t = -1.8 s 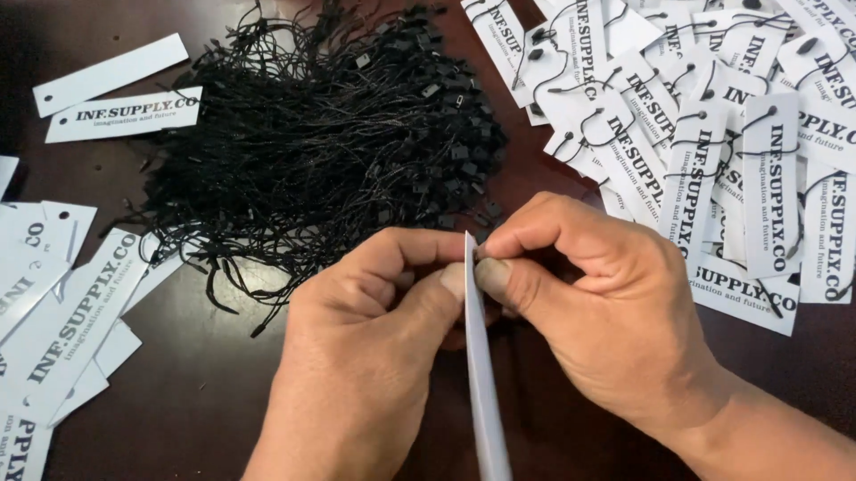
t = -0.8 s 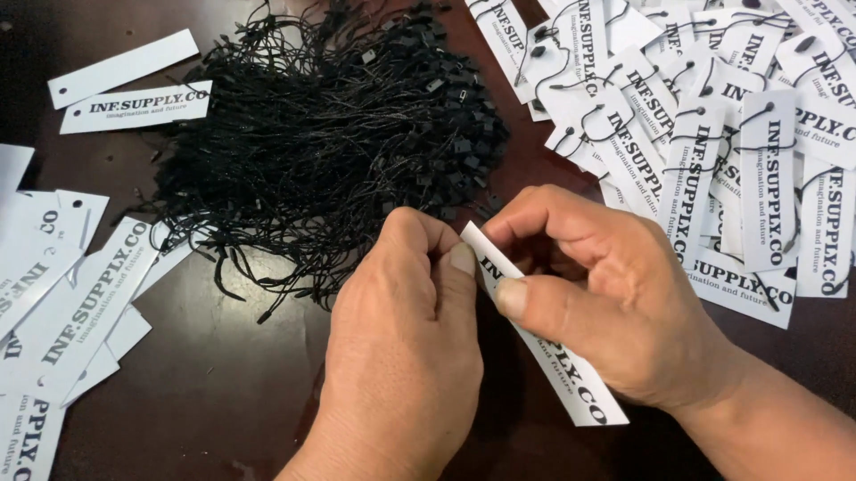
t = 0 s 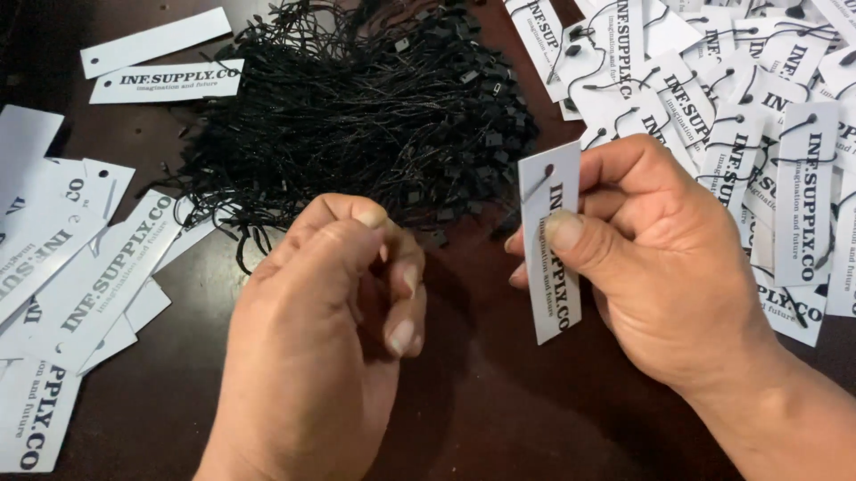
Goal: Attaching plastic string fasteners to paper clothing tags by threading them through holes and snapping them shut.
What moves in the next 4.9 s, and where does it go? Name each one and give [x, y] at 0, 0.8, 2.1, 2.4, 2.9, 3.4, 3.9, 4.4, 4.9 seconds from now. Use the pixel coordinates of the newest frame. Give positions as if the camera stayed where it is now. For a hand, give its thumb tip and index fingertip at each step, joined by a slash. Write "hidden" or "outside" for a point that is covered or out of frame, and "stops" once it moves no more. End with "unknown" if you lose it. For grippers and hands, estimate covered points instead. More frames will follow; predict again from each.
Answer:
white paper clothing tag: [551, 243] [600, 205] [559, 248] [573, 227] [569, 255] [559, 267] [545, 266] [537, 257] [507, 238]
black string fastener: [532, 191] [522, 210] [538, 233] [548, 200] [535, 220] [541, 238] [536, 232] [521, 222] [501, 242]
left hand: [381, 229]/[376, 234] [433, 272]/[429, 322] [467, 251]/[467, 276] [462, 253]/[462, 282] [462, 253]/[458, 286] [471, 258]/[467, 288] [472, 261]/[477, 271] [471, 270]/[478, 266] [492, 260]/[490, 267]
right hand: [547, 221]/[562, 187] [582, 194]/[598, 140] [561, 243]/[511, 225] [559, 208]/[558, 136] [580, 219]/[525, 209] [572, 249]/[522, 216] [533, 250]/[496, 222] [545, 237]/[502, 177] [543, 261]/[485, 225]

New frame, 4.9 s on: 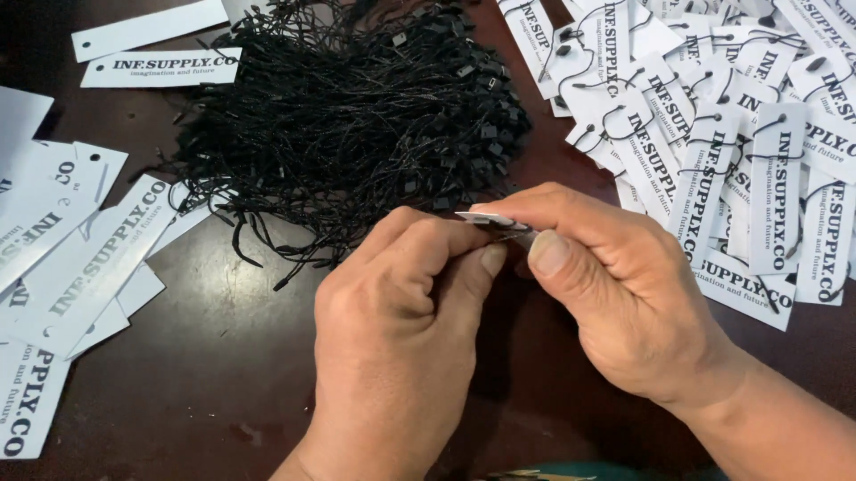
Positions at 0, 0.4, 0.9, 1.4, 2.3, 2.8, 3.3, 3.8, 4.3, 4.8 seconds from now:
white paper clothing tag: [506, 226] [538, 253] [532, 260] [537, 254] [647, 205] [705, 185] stops
black string fastener: [500, 228] [519, 209] [519, 190] [517, 198] [644, 146] [702, 128] [711, 137] stops
left hand: [490, 248]/[488, 254] [503, 234]/[494, 264] [520, 210]/[519, 255] [521, 213]/[521, 245] [403, 241]/[402, 230] [380, 240]/[384, 239] [347, 230]/[358, 223] [346, 230]/[355, 217] [347, 234]/[355, 222] [361, 236]/[371, 228]
right hand: [541, 245]/[483, 215] [542, 228]/[521, 194] [523, 239]/[531, 211] [557, 228]/[544, 204] [692, 143]/[712, 142] [747, 126]/[765, 107] [831, 112]/[789, 85] [642, 154]/[635, 131] [498, 225]/[507, 236] [502, 225]/[529, 246]

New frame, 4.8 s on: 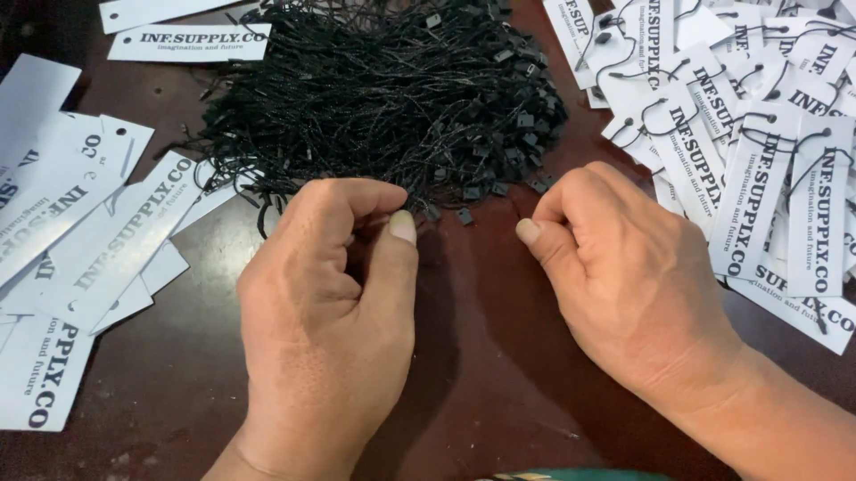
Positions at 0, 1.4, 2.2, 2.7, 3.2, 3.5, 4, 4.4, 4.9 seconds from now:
black string fastener: [520, 210] [525, 207] [516, 228] [524, 225] [533, 232] [524, 226] [530, 224] [543, 230] [524, 222]
left hand: [393, 221]/[403, 214] [512, 183]/[519, 218] [556, 179]/[573, 184] [479, 193]/[496, 209] [573, 240]/[591, 230] [552, 235]/[566, 220] [566, 230]/[578, 212] [518, 207]/[530, 213] [442, 189]/[463, 201]
right hand: [534, 217]/[561, 239] [547, 233]/[569, 183] [540, 273]/[560, 194] [559, 217]/[548, 213] [546, 267]/[562, 145] [541, 253]/[535, 196] [526, 266]/[498, 220] [568, 239]/[571, 254] [596, 236]/[598, 265]

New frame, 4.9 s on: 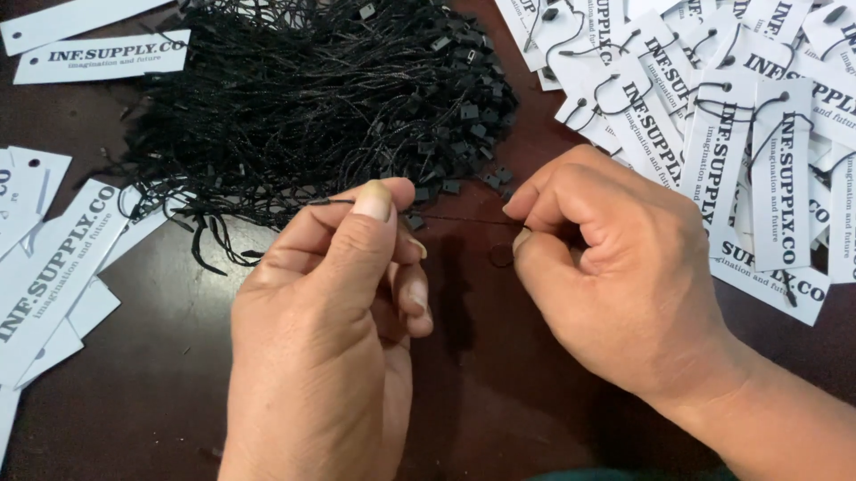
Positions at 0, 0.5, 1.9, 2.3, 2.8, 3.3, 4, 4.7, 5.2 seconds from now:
white paper clothing tag: [58, 275] [58, 275] [58, 275] [58, 275] [68, 271] [52, 261] [50, 260] [48, 256] [28, 250]
black string fastener: [468, 222] [455, 204] [426, 277] [399, 292] [417, 282] stops
left hand: [376, 196]/[402, 205] [362, 184]/[381, 194] [407, 240]/[333, 351] [359, 262]/[336, 311] [76, 297]/outside [43, 287]/outside [35, 301]/outside [45, 297]/outside [32, 304]/outside
right hand: [548, 229]/[550, 259] [542, 221]/[538, 232] [412, 295]/[419, 291] [414, 295]/[425, 302] [434, 280]/[444, 286] stops

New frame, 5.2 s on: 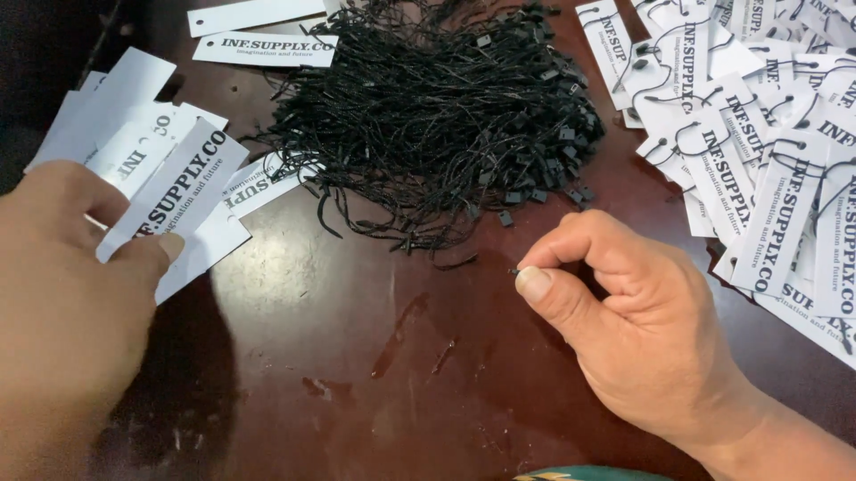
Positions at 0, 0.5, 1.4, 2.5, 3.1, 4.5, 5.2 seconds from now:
white paper clothing tag: [174, 194] [298, 216] [530, 249] [517, 295] [584, 331] [605, 251] [670, 216]
black string fastener: [514, 271] [529, 255] [556, 236] [530, 252] hidden [531, 244] [554, 212]
left hand: [167, 239]/[122, 225] [222, 239]/[222, 186] [477, 227]/[482, 182] [518, 282]/[534, 241] [566, 151]/[589, 145] [524, 283]/[505, 275] [441, 265]/[447, 298]
right hand: [529, 272]/[534, 282] [538, 262]/[541, 271] [552, 253]/[554, 262] [543, 248]/[547, 261] [544, 250]/[544, 258] [578, 230]/[566, 224] [674, 185]/[656, 182]

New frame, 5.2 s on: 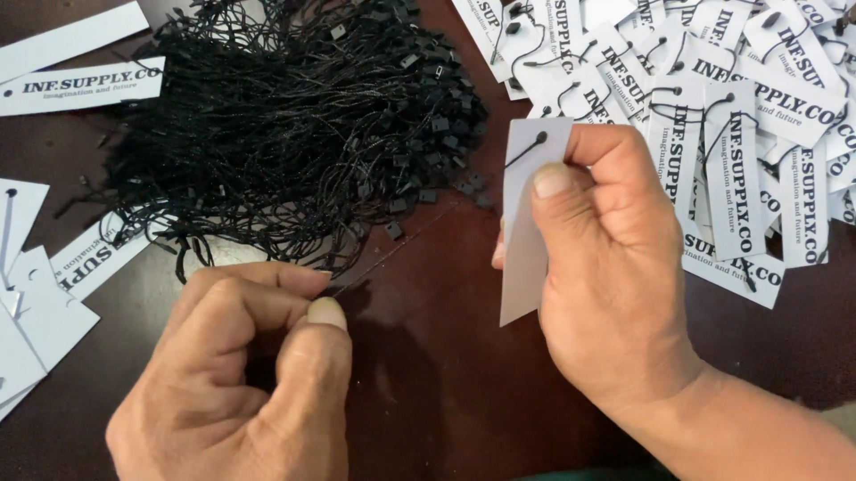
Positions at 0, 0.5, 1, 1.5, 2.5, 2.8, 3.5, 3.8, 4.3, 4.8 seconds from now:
white paper clothing tag: [527, 220] [547, 226] [497, 232] [477, 244] [439, 247] [433, 255] [418, 253] [452, 252] [455, 250] [422, 252]
black string fastener: [425, 227] [434, 239] [462, 228] [451, 229] [410, 260] [382, 213] [432, 259] [437, 242] [436, 232] [397, 239]
left hand: [314, 313]/[323, 352] [298, 303]/[319, 327] [449, 285]/[373, 182] [414, 247]/[415, 265] [422, 256]/[423, 253] [385, 238]/[396, 269] [419, 270]/[433, 285] [431, 270]/[433, 297] [428, 253]/[437, 277] [429, 268]/[420, 282]
right hand: [545, 171]/[533, 167] [515, 212]/[516, 159] [438, 260]/[469, 158] [436, 266]/[456, 170] [464, 258]/[435, 230] [450, 262]/[448, 217] [442, 261]/[420, 240] [478, 247]/[462, 211] [490, 237]/[473, 202] [431, 278]/[418, 225]

